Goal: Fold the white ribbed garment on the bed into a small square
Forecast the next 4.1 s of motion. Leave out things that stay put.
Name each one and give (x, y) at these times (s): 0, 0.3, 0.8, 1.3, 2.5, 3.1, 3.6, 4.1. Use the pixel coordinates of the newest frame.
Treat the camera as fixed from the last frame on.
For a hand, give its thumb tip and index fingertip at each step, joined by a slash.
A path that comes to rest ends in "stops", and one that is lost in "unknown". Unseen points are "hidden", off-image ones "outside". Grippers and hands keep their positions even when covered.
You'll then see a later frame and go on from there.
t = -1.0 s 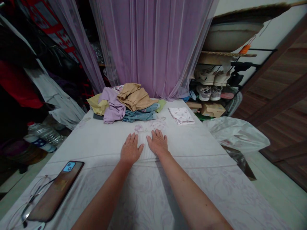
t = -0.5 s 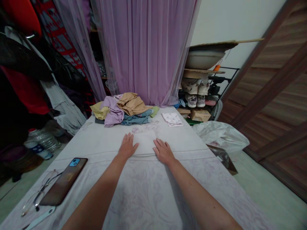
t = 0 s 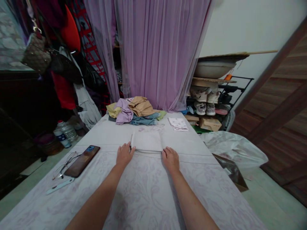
left hand: (133, 148)/(130, 143) (133, 150)/(130, 144) (130, 149)/(131, 143) (133, 145)/(132, 146) (142, 140)/(140, 135) (140, 141)/(137, 135) (134, 139)/(132, 134) (136, 140)/(134, 133)
right hand: (164, 151)/(163, 150) (164, 153)/(162, 150) (162, 154)/(160, 148) (161, 155)/(159, 149) (146, 137)/(147, 133) (154, 134)/(155, 132) (154, 140)/(156, 142) (154, 141)/(155, 138)

